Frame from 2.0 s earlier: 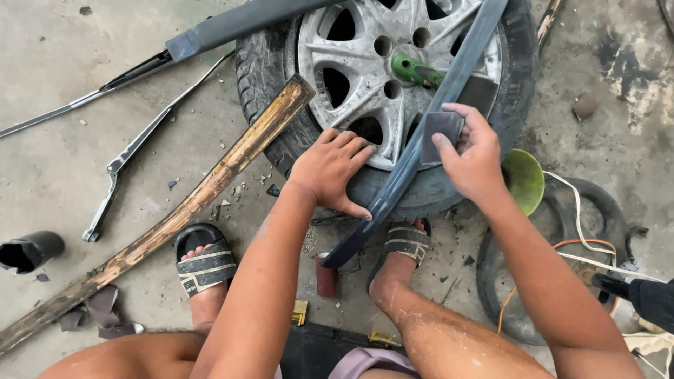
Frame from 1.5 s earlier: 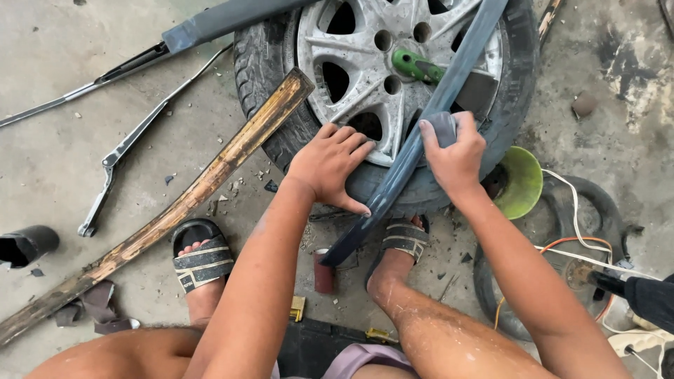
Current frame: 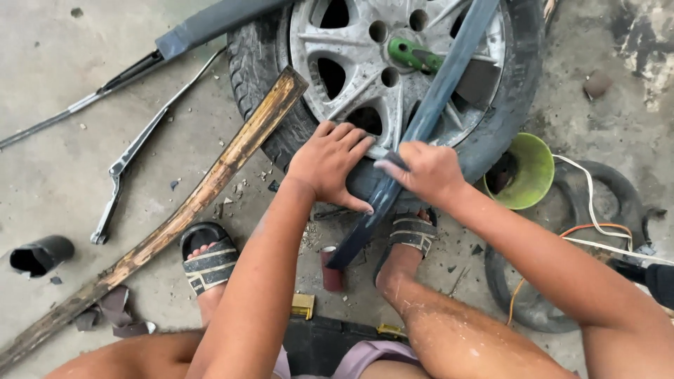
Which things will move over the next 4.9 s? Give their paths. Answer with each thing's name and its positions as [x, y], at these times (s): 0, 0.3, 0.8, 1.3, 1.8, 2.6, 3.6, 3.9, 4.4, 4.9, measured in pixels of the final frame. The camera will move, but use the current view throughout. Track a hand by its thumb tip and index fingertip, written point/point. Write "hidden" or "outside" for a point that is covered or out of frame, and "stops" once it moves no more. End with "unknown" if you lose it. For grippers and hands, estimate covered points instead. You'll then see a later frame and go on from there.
folded gray sandpaper piece: [394, 162] [395, 162] [401, 153] [415, 125] [437, 98] [431, 128] [414, 147] [414, 148] [411, 146] [421, 133]
right hand: [378, 167]/[409, 165] [379, 172]/[409, 166] [385, 157]/[411, 158] [398, 130]/[423, 135] [420, 100]/[448, 115] [414, 124]/[443, 144] [407, 137]/[439, 148] [393, 154]/[433, 158] [394, 151]/[431, 156] [403, 133]/[438, 144]

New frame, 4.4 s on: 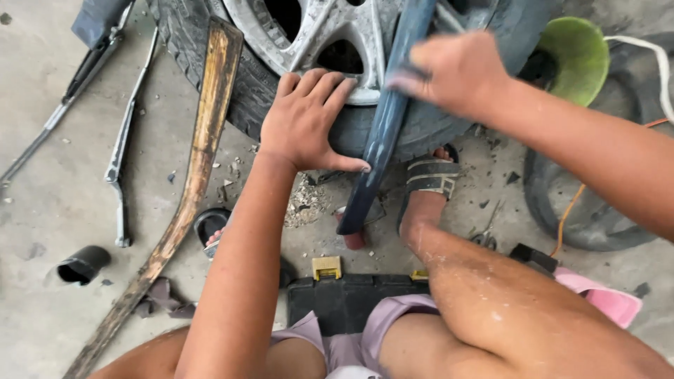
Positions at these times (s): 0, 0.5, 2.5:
folded gray sandpaper piece: [409, 73] [417, 53] hidden
left hand: [369, 171]/[350, 79] [371, 169]/[354, 77] [405, 123]/[373, 92]
right hand: [387, 84]/[435, 80] [393, 59]/[442, 61] unknown

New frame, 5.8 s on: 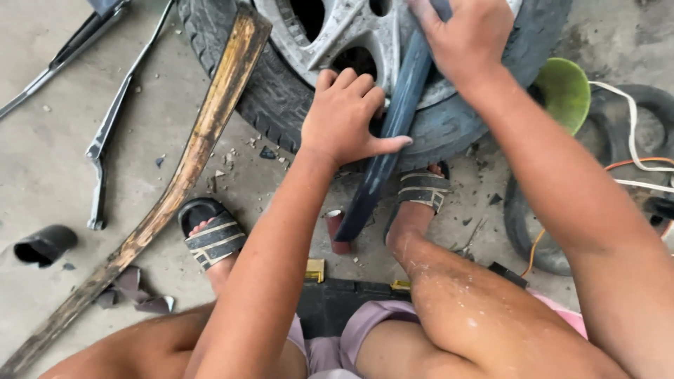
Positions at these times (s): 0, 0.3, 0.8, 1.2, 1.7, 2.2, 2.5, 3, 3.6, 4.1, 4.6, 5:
folded gray sandpaper piece: hidden [428, 15] [431, 59] [427, 54] outside [411, 66] [416, 37] [424, 37] [418, 76] [452, 17] [432, 68] [436, 51]
left hand: [409, 140]/[367, 110] [409, 140]/[372, 104] [409, 140]/[371, 103] [411, 141]/[372, 104] [409, 140]/[370, 108] [408, 139]/[370, 109] [406, 138]/[370, 110] [409, 138]/[371, 106] [411, 138]/[376, 100] [410, 137]/[374, 109] [408, 136]/[371, 104] [407, 136]/[370, 111]

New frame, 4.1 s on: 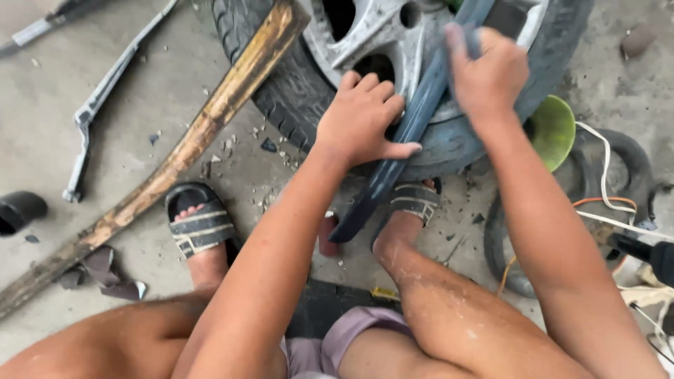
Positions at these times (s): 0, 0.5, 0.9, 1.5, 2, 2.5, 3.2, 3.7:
folded gray sandpaper piece: [471, 41] [446, 86] [453, 70] [460, 52] [451, 58] [434, 69] [429, 67] [427, 75]
right hand: [442, 39]/[467, 69] [428, 61]/[461, 96] [428, 62]/[461, 95] [431, 52]/[469, 80] [432, 47]/[472, 77] [427, 51]/[459, 83] [414, 66]/[455, 85] [413, 79]/[455, 91]

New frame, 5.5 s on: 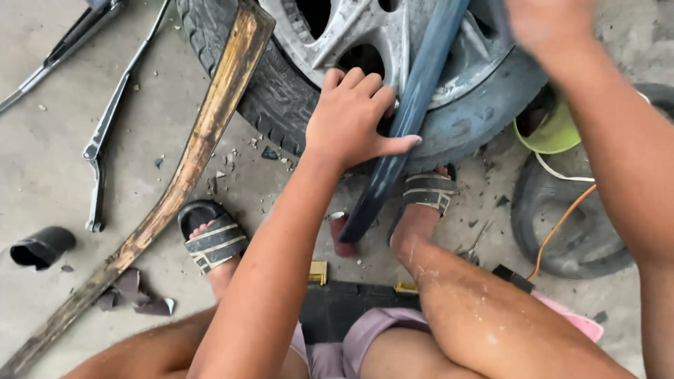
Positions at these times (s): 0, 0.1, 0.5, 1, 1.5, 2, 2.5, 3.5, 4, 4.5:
folded gray sandpaper piece: hidden [518, 30] [460, 43] [441, 66] [445, 61] [435, 66] [436, 62] [428, 72] [429, 77] [431, 66]
left hand: [418, 141]/[377, 111] [419, 138]/[380, 104] [420, 137]/[382, 102] [423, 137]/[385, 98] [424, 138]/[383, 96] [431, 146]/[393, 42] [426, 145]/[391, 41] [424, 153]/[393, 46] stops

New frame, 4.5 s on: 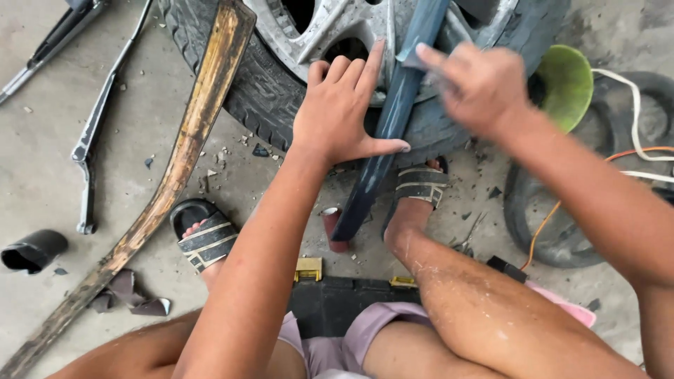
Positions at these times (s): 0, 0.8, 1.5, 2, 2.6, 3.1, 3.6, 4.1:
folded gray sandpaper piece: [416, 61] [418, 67] [393, 117] [418, 65] [436, 37] [413, 94] [389, 117] [437, 73]
left hand: [410, 151]/[377, 43] [412, 150]/[377, 43] [406, 149]/[378, 45] [408, 151]/[378, 44] [386, 176]/[381, 106] [385, 175]/[383, 110] [385, 175]/[374, 122] [385, 176]/[382, 115]
right hand: [437, 60]/[416, 50] [430, 74]/[416, 52] [394, 131]/[392, 106] [430, 82]/[405, 60] [432, 66]/[412, 36] [408, 116]/[398, 95] [394, 137]/[383, 116] [417, 100]/[409, 73]

